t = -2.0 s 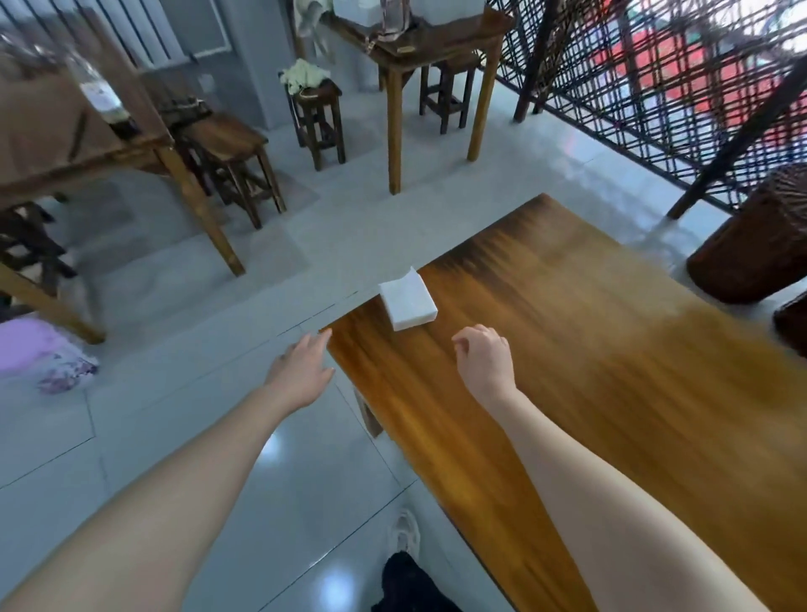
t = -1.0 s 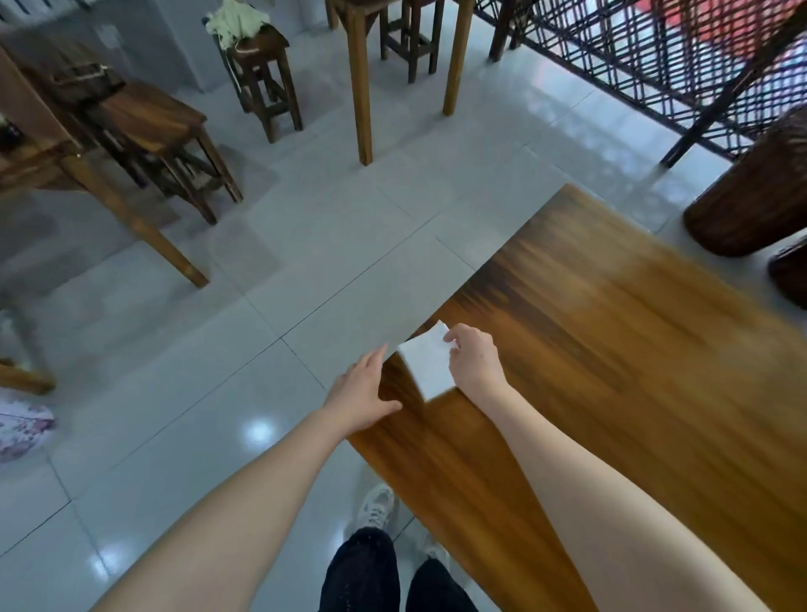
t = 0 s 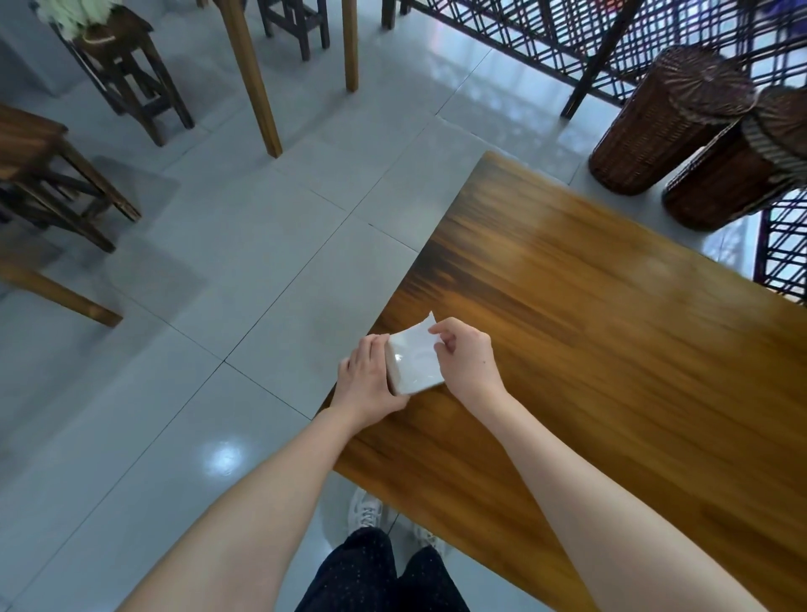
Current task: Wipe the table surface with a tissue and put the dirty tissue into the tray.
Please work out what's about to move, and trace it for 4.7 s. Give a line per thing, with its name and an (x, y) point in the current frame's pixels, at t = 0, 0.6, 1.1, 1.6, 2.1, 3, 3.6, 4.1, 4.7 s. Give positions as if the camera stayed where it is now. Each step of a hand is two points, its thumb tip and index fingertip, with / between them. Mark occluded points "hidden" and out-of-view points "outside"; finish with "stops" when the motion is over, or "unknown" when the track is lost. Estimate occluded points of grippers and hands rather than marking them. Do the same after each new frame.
white tissue sheet: (419, 348) (480, 344) (563, 385) (628, 468) (726, 548) (742, 569) (712, 553) (723, 505) (705, 459)
left hand: (415, 392)/(389, 335) (421, 391)/(397, 331) (419, 391)/(402, 320) (486, 411)/(481, 345) (585, 491)/(575, 431) (636, 499)/(632, 443) (642, 484)/(631, 430) (652, 487)/(626, 435) (647, 456)/(621, 408)
right hand: (441, 340)/(431, 327) (518, 345)/(514, 330) (611, 395)/(612, 376) (692, 489)/(688, 468) (805, 577)/(792, 550) (759, 580)/(755, 571) (727, 573)/(716, 570) (739, 503)/(728, 506) (719, 461)/(711, 459)

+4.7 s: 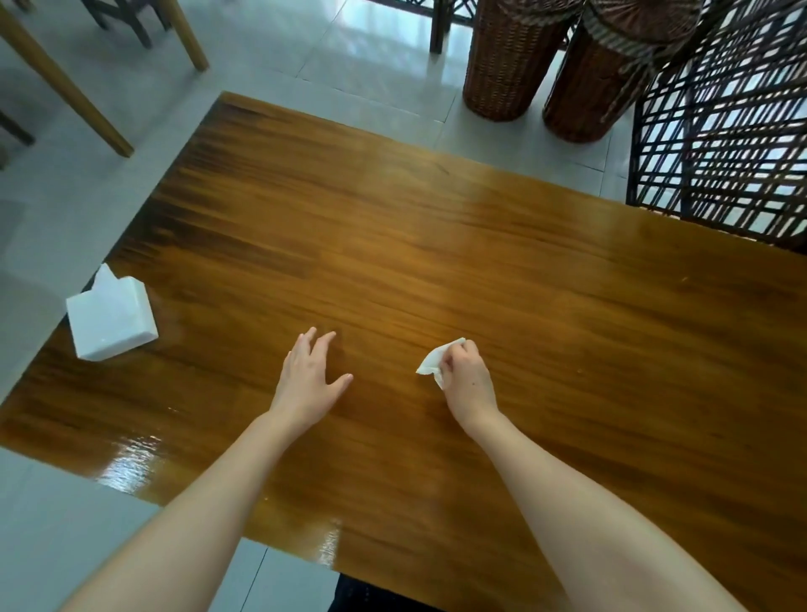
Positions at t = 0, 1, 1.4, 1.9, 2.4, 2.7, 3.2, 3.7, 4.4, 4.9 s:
white tissue sheet: (438, 361) (477, 330) (428, 355) (618, 397) (577, 357) (568, 375) (647, 409) (576, 408) (611, 309) (471, 240)
left hand: (352, 370)/(331, 328) (360, 351)/(347, 309) (370, 360)/(356, 317) (449, 399)/(433, 350) (465, 398)/(444, 350) (474, 397)/(454, 350) (495, 405)/(477, 359) (491, 405)/(468, 360) (409, 324)/(404, 260) (419, 290)/(425, 231)
right hand: (448, 360)/(445, 360) (485, 348)/(484, 320) (436, 383)/(425, 342) (628, 395)/(613, 390) (584, 360)/(583, 350) (579, 378)/(572, 375) (659, 415)/(647, 404) (590, 423)/(574, 408) (614, 312)/(620, 308) (478, 242)/(470, 247)

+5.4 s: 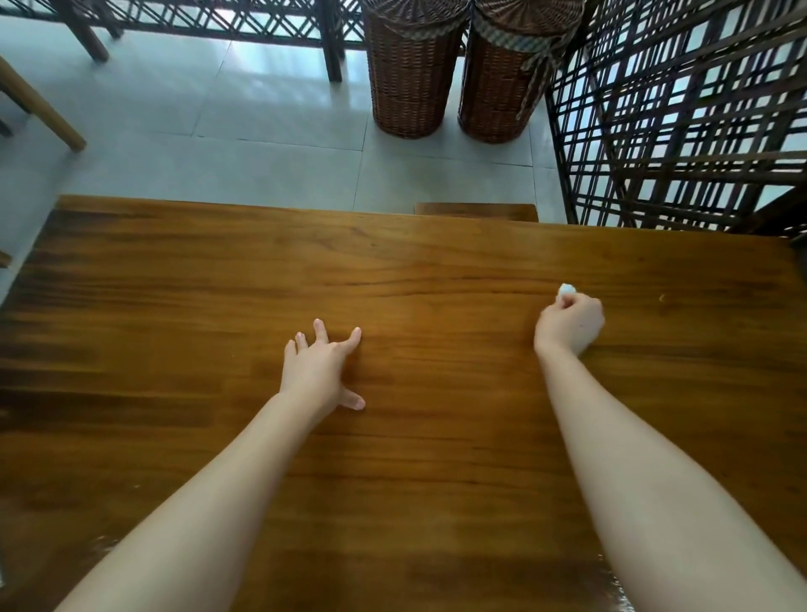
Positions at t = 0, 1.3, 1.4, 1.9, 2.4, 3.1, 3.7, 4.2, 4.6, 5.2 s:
white tissue sheet: (565, 294) (385, 257) (387, 259) (457, 235) (472, 259) (479, 308) (639, 395) (592, 500) (748, 595) outside
left hand: (362, 401)/(355, 322) (366, 399)/(357, 321) (365, 399)/(357, 321) (364, 402)/(357, 321) (363, 401)/(357, 322) (360, 401)/(356, 323) (410, 406)/(408, 336) (482, 490)/(482, 415) (519, 538)/(522, 457) (576, 593)/(582, 512)
right hand: (564, 302)/(563, 296) (396, 268)/(383, 267) (401, 263)/(391, 265) (468, 247)/(454, 245) (483, 270)/(471, 262) (483, 318)/(475, 305) (648, 401)/(642, 392) (609, 505)/(591, 491) (762, 608)/(742, 586) outside

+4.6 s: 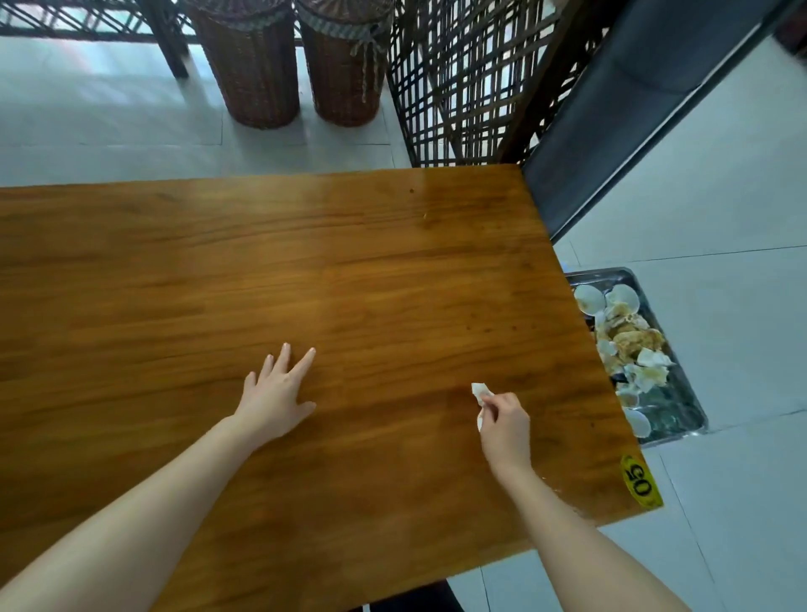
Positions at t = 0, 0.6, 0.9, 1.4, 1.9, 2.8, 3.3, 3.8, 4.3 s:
white tissue sheet: (482, 399) (465, 448) (569, 453) (496, 459) (582, 425) (553, 394) (490, 418) (580, 371) (488, 378)
left hand: (314, 399)/(311, 342) (360, 426)/(362, 370) (379, 435)/(379, 380) (414, 435)/(409, 384) (419, 430)/(412, 382) (393, 413)/(383, 374) (365, 416)/(357, 377) (375, 405)/(365, 364) (387, 393)/(379, 353)
right hand: (487, 402)/(481, 396) (473, 454)/(463, 443) (580, 461)/(572, 454) (498, 460)/(486, 468) (592, 434)/(583, 426) (562, 399)/(554, 393) (499, 418)/(490, 413) (582, 377)/(580, 373) (497, 379)/(489, 374)

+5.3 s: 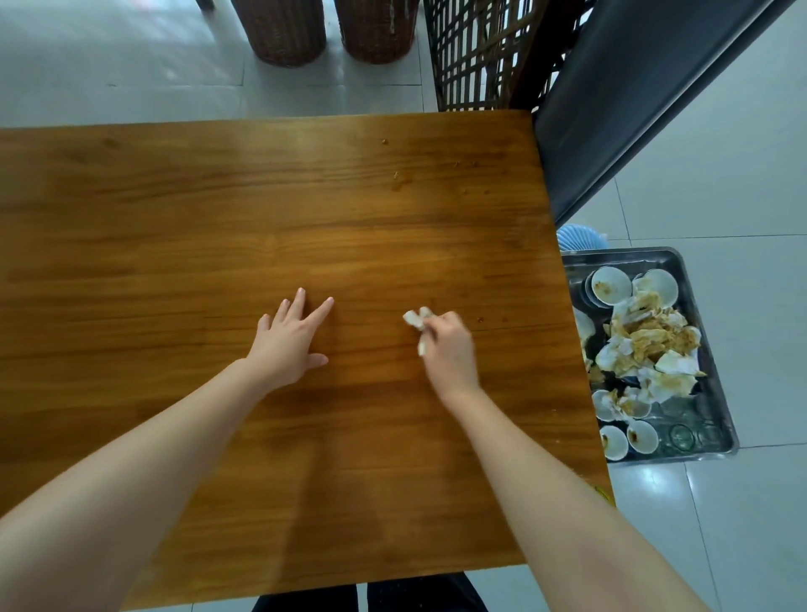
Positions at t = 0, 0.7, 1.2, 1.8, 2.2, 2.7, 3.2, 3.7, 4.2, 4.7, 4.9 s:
white tissue sheet: (419, 323) (377, 317) (498, 267) (420, 259) (449, 243) (430, 271) (397, 266) (378, 269) (381, 271) (334, 204) (344, 199)
left hand: (324, 353)/(328, 292) (321, 318)/(327, 252) (310, 311)/(316, 238) (307, 314)/(315, 240) (308, 315)/(315, 240) (309, 313)/(316, 239) (311, 315)/(317, 239) (312, 315)/(318, 239) (317, 280)/(313, 208) stops
right hand: (429, 325)/(421, 315) (384, 319)/(380, 309) (501, 270)/(502, 265) (429, 263)/(424, 258) (459, 247)/(455, 241) (438, 276)/(435, 265) (400, 275)/(400, 255) (380, 283)/(374, 256) (382, 277)/(381, 262) (339, 202)/(339, 209) (346, 199)/(347, 205)

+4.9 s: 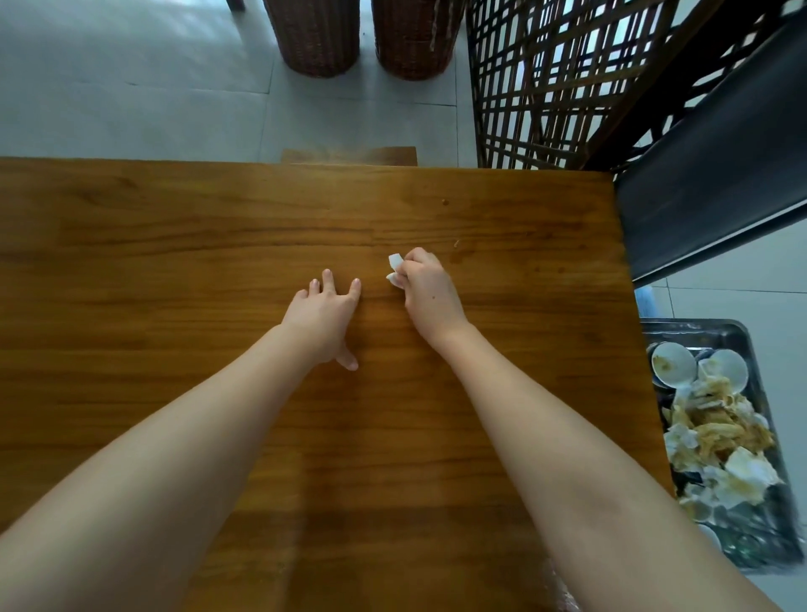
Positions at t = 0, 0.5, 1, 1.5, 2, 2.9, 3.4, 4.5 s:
white tissue sheet: (396, 270) (598, 272) (404, 267) (505, 243) (368, 246) (370, 240) (456, 193) (498, 231)
right hand: (400, 271)/(399, 275) (601, 273)/(606, 274) (411, 272)/(406, 270) (504, 245)/(507, 241) (374, 248)/(370, 250) (377, 239)/(372, 234) (456, 193)/(461, 187) (503, 238)/(502, 223)

